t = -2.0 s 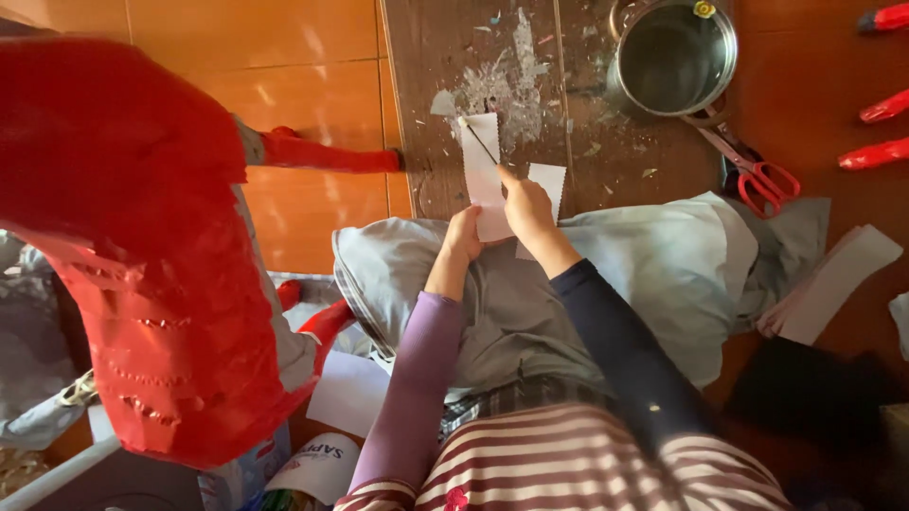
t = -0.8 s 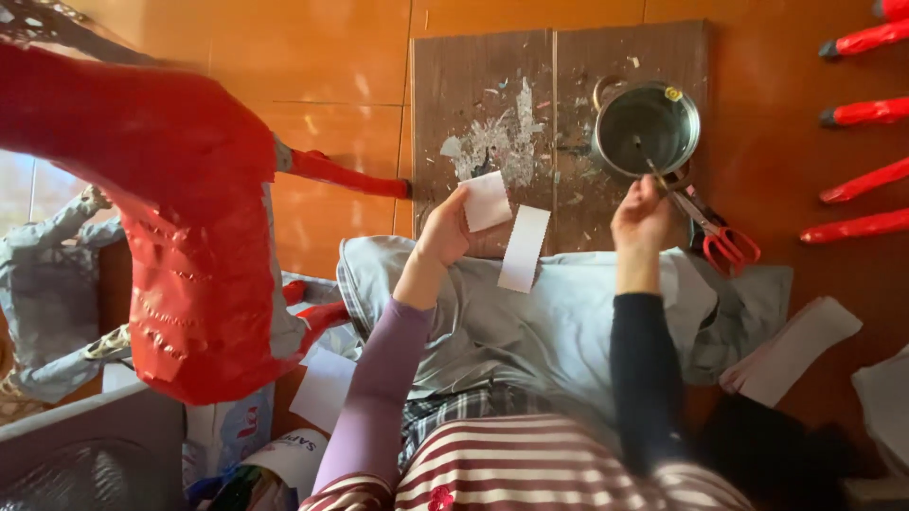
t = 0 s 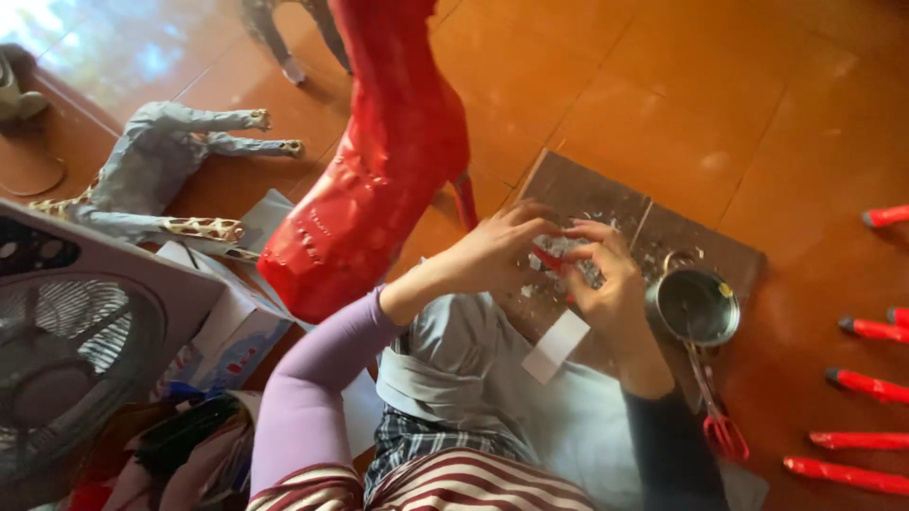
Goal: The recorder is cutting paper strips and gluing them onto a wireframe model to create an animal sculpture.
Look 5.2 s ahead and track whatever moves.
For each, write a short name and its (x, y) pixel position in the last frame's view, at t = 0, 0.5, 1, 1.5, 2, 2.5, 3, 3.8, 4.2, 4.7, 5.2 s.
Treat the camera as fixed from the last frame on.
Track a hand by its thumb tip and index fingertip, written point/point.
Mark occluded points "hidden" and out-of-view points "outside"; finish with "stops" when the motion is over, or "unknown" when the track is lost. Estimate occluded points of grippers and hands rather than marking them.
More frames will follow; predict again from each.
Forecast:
red paper-covered animal sculpture: (384, 170) (384, 170) (384, 170) (384, 170) (419, 179) (426, 183) (422, 187) (390, 173) stops
red and white paper strip: (554, 258) (446, 136) (403, 24) (444, 38) (440, 41) (423, 47) (419, 45) hidden hidden hidden hidden
left hand: (544, 271)/(556, 226) (372, 99)/(377, 76) outside outside outside outside outside (329, 28)/(330, 12) (459, 326)/(473, 321) (516, 336)/(521, 338) (524, 343)/(527, 345)
right hand: (569, 266)/(570, 261) (496, 221)/(493, 195) (527, 72)/(512, 40) (503, 90)/(492, 77) (490, 78)/(478, 66) (488, 72)/(469, 66) (505, 81)/(504, 73) (590, 99)/(576, 59) (542, 362)/(556, 355) (711, 497)/(718, 497) outside

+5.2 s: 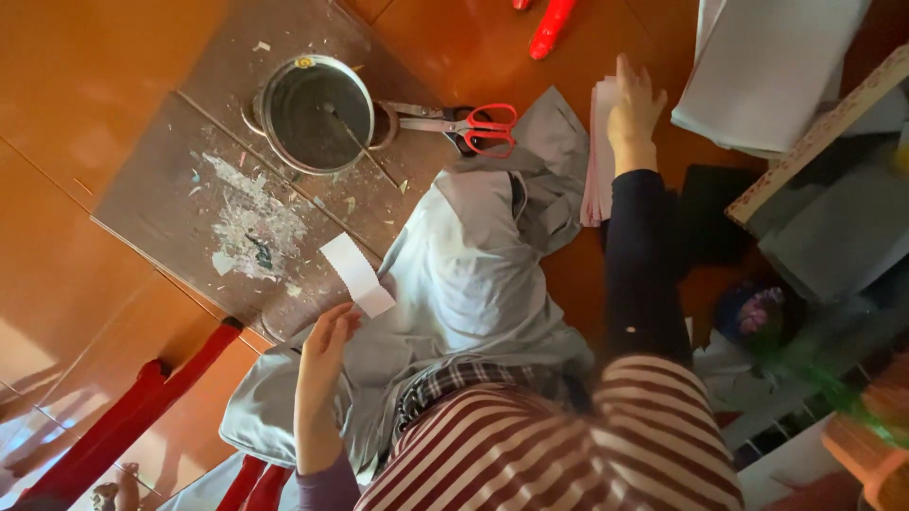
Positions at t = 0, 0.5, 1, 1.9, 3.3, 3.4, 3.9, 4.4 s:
red-handled scissors: (466, 128) (466, 128) (466, 128) (439, 281) (303, 287) (310, 281) (351, 396) (335, 363)
bunch of red and white paper strips: hidden (576, 204) (309, 304) (231, 336) (265, 353) (271, 342) (243, 383) (237, 392)
left hand: (342, 320)/(351, 306) (373, 307)/(371, 283) (331, 299)/(320, 277) (270, 327)/(233, 285) (300, 342)/(269, 302) (301, 328)/(285, 301) (252, 332)/(268, 320) (251, 338)/(277, 337)
right hand: (624, 95)/(626, 52) (568, 204)/(573, 187) (432, 161)/(417, 142) (440, 294)/(426, 272) (322, 324)/(307, 290) (324, 311)/(310, 284) (378, 395)/(348, 384) (362, 381)/(360, 354)

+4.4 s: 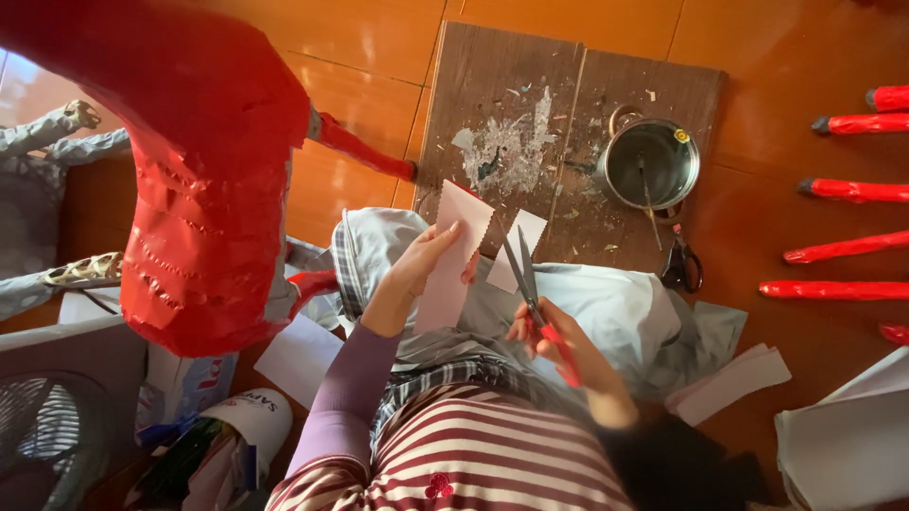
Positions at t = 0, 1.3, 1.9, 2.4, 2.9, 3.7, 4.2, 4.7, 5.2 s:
thin glue brush: (649, 203) (649, 203) (649, 203) (649, 203) (606, 223) (513, 214) (510, 277) (537, 251) (514, 192)
red-handled scissors: (537, 312) (512, 277) (572, 214) (585, 234) stops
red and white paper strip: hidden hidden hidden hidden (546, 222) (498, 223) (495, 204) stops
bunch of red and white paper strips: (453, 255) (455, 264) (452, 264) (537, 238) (534, 246) (552, 210) stops
left hand: (457, 225)/(470, 243) (469, 253)/(466, 269) (466, 241)/(478, 236) (508, 260)/(506, 250) (512, 242)/(512, 235) (489, 251)/(497, 246) (484, 245)/(496, 241) (482, 241)/(497, 241) (447, 247)/(443, 231)
right hand: (543, 344)/(517, 317) (546, 281)/(498, 291) (537, 225)/(548, 206) (584, 191)/(578, 173) (603, 255)/(612, 242) (535, 241)/(525, 223) (538, 311)/(531, 298) (559, 305)/(552, 279) (529, 235)/(526, 209)

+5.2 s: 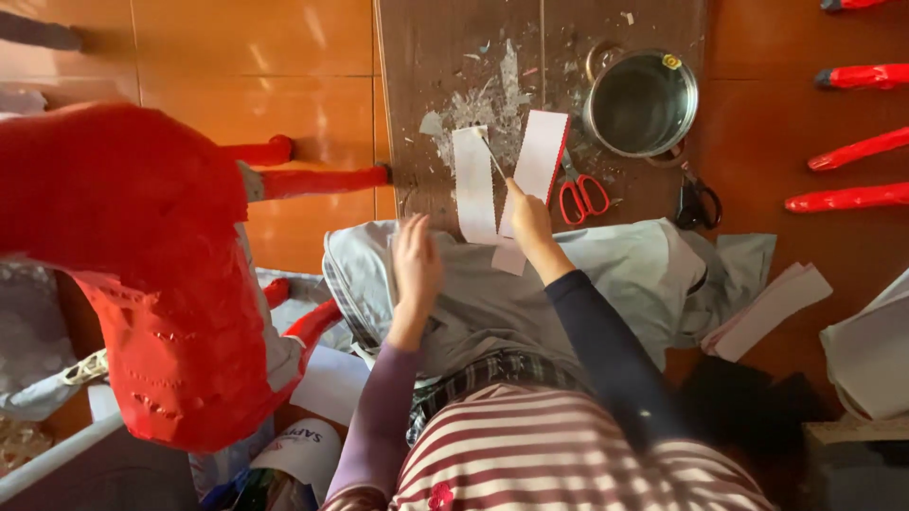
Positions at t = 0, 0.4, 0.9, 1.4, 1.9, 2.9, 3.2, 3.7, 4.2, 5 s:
thin glue brush: (494, 159) (488, 155) (512, 156) (643, 136) (649, 169) stops
red and white paper strip: (474, 185) (474, 185) (474, 185) (474, 185) (474, 185) (457, 157) (456, 176) (317, 279) outside outside
left hand: (432, 233)/(425, 217) (351, 265)/(334, 251) (330, 274)/(318, 260) (310, 247)/(297, 241) (347, 220)/(344, 202) (456, 214)/(452, 192) (445, 206)/(443, 193) (171, 453)/(137, 463) outside outside
right hand: (517, 202)/(509, 175) (514, 196)/(504, 174) (532, 187)/(523, 166) (631, 169)/(629, 155) (515, 211)/(512, 208) (477, 181)/(486, 175) (483, 185)/(481, 167) (371, 229)/(367, 211) unknown

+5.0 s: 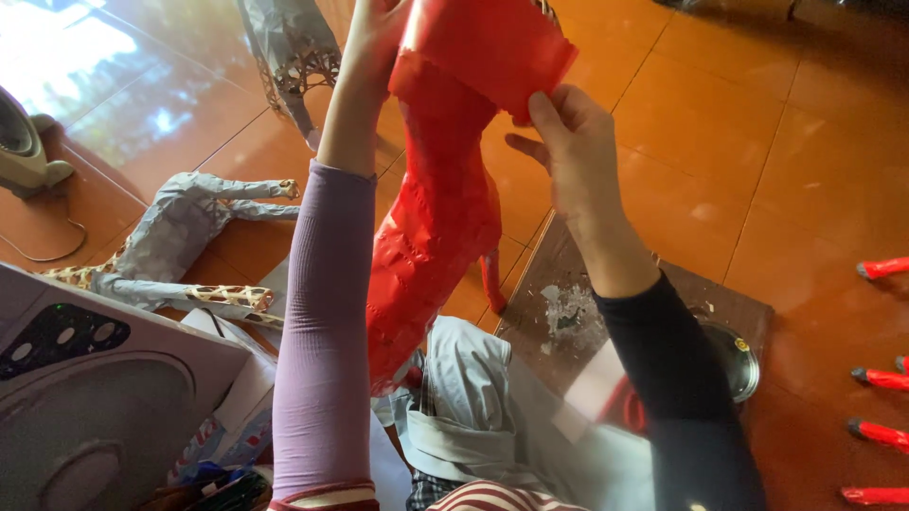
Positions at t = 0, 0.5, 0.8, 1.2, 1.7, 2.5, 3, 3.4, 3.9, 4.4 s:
red paper-covered animal sculpture: (440, 220) (442, 208) (446, 211) (449, 205) (451, 202) (392, 222) (414, 187) (667, 219) (692, 242) (682, 247)
left hand: outside (430, 3)/(451, 4) (428, 6)/(446, 17) (409, 9)/(433, 13) (391, 2)/(442, 18) (489, 261)/(470, 245) (506, 205)/(495, 208) (621, 306)/(628, 291) (613, 278)/(621, 246) (592, 297)/(595, 255)
right hand: (533, 98)/(523, 108) (521, 91)/(513, 98) (521, 87)/(519, 103) (517, 102)/(549, 64) (512, 104)/(568, 65) (644, 423)/(642, 409) (625, 382)/(620, 371) (656, 306)/(681, 275) (655, 307)/(666, 297) (624, 403)/(627, 388)

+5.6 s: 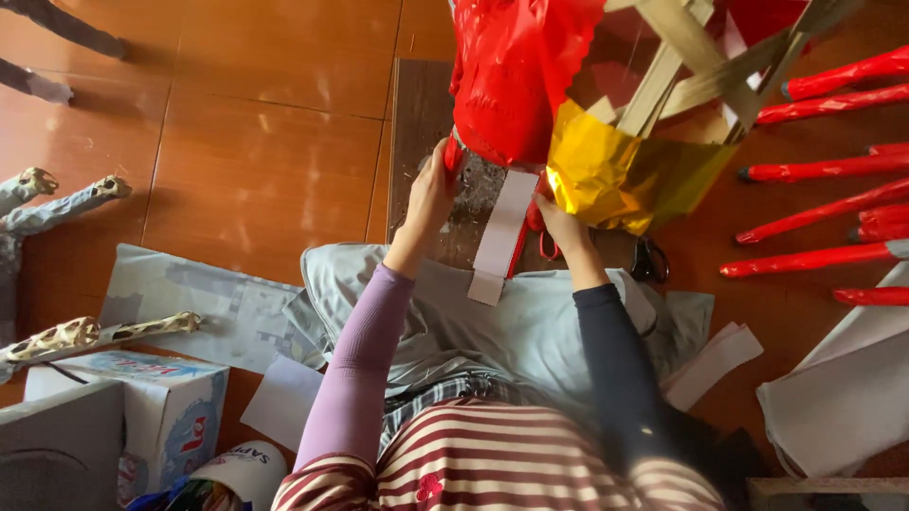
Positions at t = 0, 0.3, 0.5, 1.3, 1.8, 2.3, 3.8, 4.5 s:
red paper-covered animal sculpture: (540, 92) (546, 90) (546, 92) (559, 89) stops
thin glue brush: hidden hidden hidden hidden (594, 246) (522, 237) hidden hidden
red and white paper strip: hidden hidden hidden (488, 244) (496, 229) (472, 214) (486, 207) (507, 236)
left hand: (457, 171)/(445, 137) (472, 169)/(442, 115) (469, 158)/(437, 101) (493, 253)/(468, 239) (469, 244)/(467, 238) (472, 250)/(475, 247) (475, 232)/(491, 228) (480, 230)/(497, 232)
right hand: (535, 191)/(542, 179) (539, 186)/(547, 173) (560, 183)/(567, 163) (581, 238)/(605, 201) (594, 245)/(586, 247) (552, 274)/(545, 263) (561, 315)/(554, 296) (532, 234)/(532, 226)

